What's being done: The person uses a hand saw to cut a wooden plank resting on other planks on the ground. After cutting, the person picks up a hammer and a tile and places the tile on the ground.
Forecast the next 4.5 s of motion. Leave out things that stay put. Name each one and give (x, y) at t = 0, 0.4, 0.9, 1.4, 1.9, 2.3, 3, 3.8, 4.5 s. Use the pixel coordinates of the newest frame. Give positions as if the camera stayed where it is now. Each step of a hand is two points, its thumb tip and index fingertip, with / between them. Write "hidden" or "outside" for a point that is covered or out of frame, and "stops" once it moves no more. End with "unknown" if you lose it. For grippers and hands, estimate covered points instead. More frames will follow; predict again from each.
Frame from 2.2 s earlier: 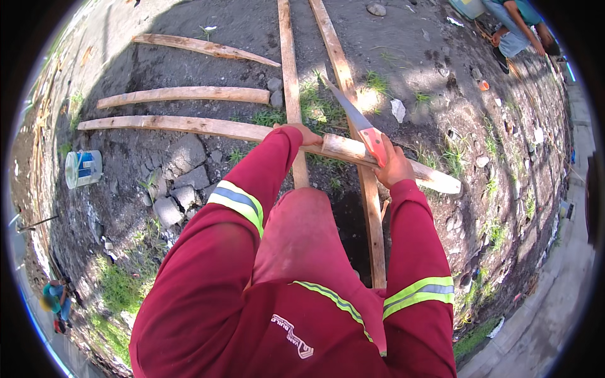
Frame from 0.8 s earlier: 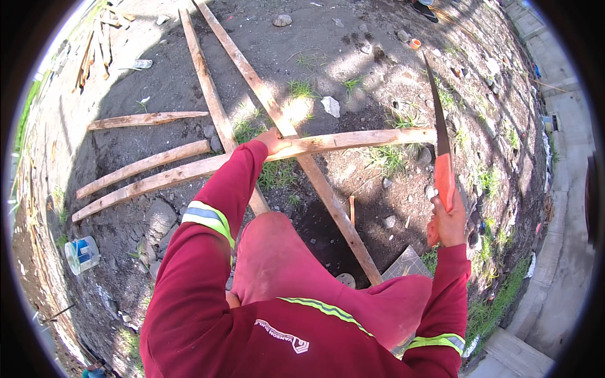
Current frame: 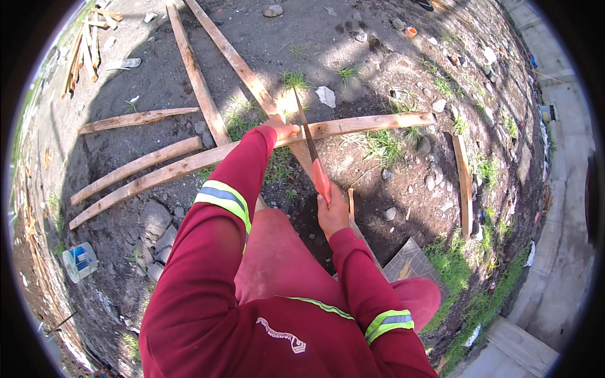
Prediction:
left hand: (299, 129)/(279, 121) (298, 128)/(281, 121) (298, 130)/(280, 120) (297, 130)/(279, 121) (287, 145)/(274, 131) (288, 136)/(276, 124) (289, 136)/(276, 124) (297, 118)/(288, 117) (300, 120)/(290, 118)
right hand: (321, 196)/(326, 182) (316, 197)/(322, 180) (318, 206)/(324, 190) (314, 197)/(322, 180) (315, 187)/(323, 172) (320, 186)/(327, 172) (327, 204)/(335, 188) (319, 184)/(325, 169) (324, 186)/(331, 170)

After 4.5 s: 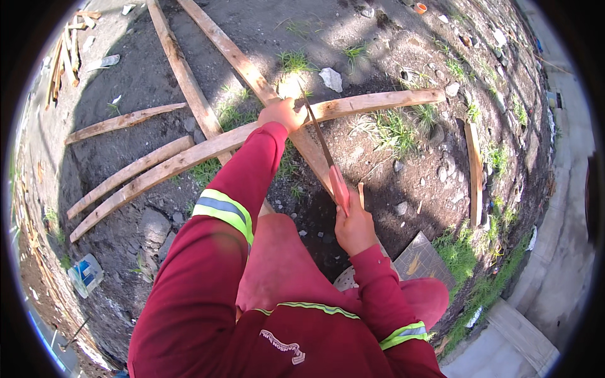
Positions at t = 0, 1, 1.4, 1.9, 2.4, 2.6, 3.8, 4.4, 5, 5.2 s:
hand saw with orange handle: (329, 159) (333, 171) (333, 173) (334, 176) (330, 157) (326, 146) (323, 137) (343, 185) (320, 129) (340, 182)
left hand: (302, 108)/(290, 105) (282, 133)/(269, 118) stops
right hand: (335, 191)/(342, 171) (340, 209)/(349, 190) (346, 225)/(353, 207) (341, 210)/(348, 188) (340, 202)/(348, 182) (338, 197)/(345, 178) (339, 194)/(346, 174) (350, 222)/(358, 201) (338, 185)/(345, 169) (350, 223)/(357, 204)

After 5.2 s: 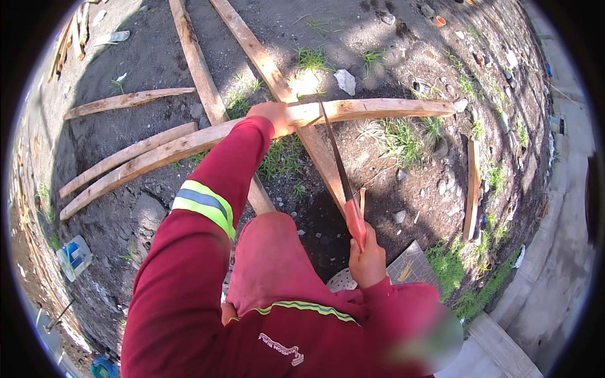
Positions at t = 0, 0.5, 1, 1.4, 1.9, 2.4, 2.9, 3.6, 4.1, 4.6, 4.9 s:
hand saw with orange handle: (346, 186) (350, 195) (348, 181) (350, 198) (344, 176) (335, 147) (331, 129) (350, 200) (348, 187) (339, 159) (348, 198)
right hand: (352, 227)/(360, 209) (353, 229)/(361, 210) (351, 219)/(359, 203) (354, 233)/(363, 213) (350, 218)/(358, 203) (346, 199)/(354, 185) (343, 189)/(350, 175) (352, 234)/(361, 216) (350, 223)/(360, 205) (348, 210)/(356, 194) (351, 234)/(360, 213)

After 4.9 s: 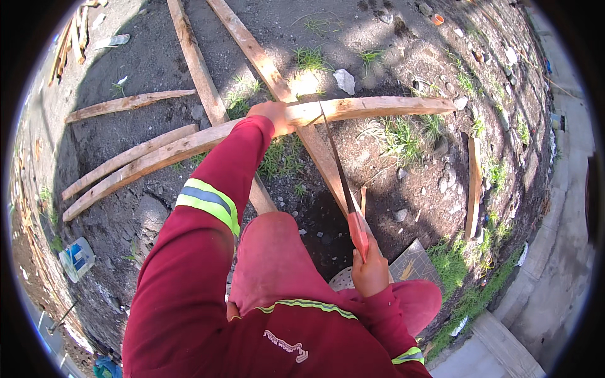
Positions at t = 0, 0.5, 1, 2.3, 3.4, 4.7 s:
hand saw with orange handle: (348, 197) (350, 198) (321, 137) (294, 142) stops
long wooden plank: (216, 133) (218, 134) (229, 136) (208, 140) stops
left hand: (292, 130)/(281, 113) (292, 129)/(281, 116) (289, 133)/(277, 114) (274, 232)/(254, 209) outside/(503, 362) outside
right hand: (352, 232)/(361, 212) (353, 234)/(364, 214) (330, 185)/(338, 168) (388, 213)/(398, 204) (388, 210)/(398, 195) (390, 209)/(394, 197)

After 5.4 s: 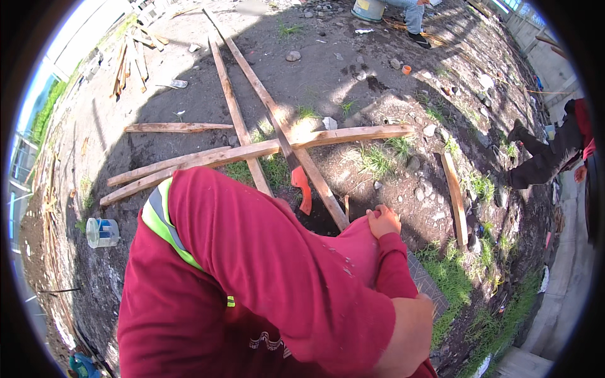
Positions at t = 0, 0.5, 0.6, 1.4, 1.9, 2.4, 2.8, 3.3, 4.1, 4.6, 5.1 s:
hand saw with orange handle: (291, 159) (291, 159) (295, 163) (312, 169) (360, 195) (351, 182) (353, 189) (359, 194) (327, 161) (319, 158) (325, 160)
long wooden plank: (236, 154) (236, 154) (236, 154) (236, 154) (275, 148) (285, 160) (282, 163) (279, 166) (261, 165) (247, 168) (255, 165)
left hand: (399, 346)/(406, 327) (293, 178)/(277, 177) (301, 176)/(289, 178) (305, 188)/(310, 181) (267, 162)/(260, 146) (277, 171)/(272, 156) (233, 181)/(226, 157) (229, 187)/(220, 175) (261, 179)/(256, 155) (299, 169)/(294, 154) (306, 167)/(297, 154)
right hand: (368, 212)/(377, 209) (383, 239)/(392, 232) (387, 247)/(396, 240) (322, 225)/(325, 212) (351, 257)/(354, 251) (349, 243)/(359, 228) (355, 248)/(364, 233) (358, 247)/(364, 238) (341, 212)/(347, 197) (336, 201)/(344, 188) (340, 201)/(346, 188)

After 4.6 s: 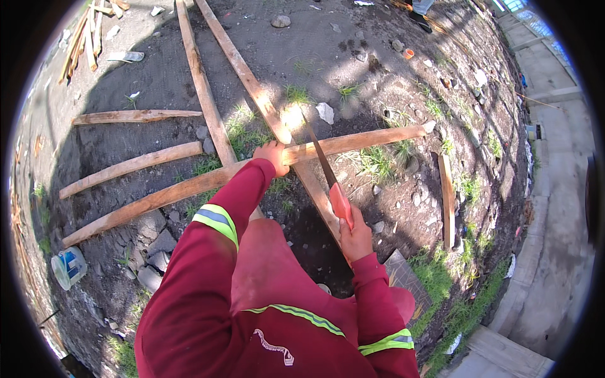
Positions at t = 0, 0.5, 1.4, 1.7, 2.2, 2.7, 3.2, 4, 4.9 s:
hand saw with orange handle: (330, 176) (332, 177) (337, 193) (335, 189) (341, 200) (343, 210) (345, 208) (333, 185) (336, 193)
long wooden plank: (225, 175) (236, 171) stops
right hand: (343, 222)/(350, 205) (344, 218)/(351, 202) (347, 227)/(353, 211) (345, 222)/(351, 207) (352, 235)/(358, 217) (352, 242)/(359, 224) (357, 245)/(361, 227) (342, 216)/(348, 196) (346, 227)/(351, 207)

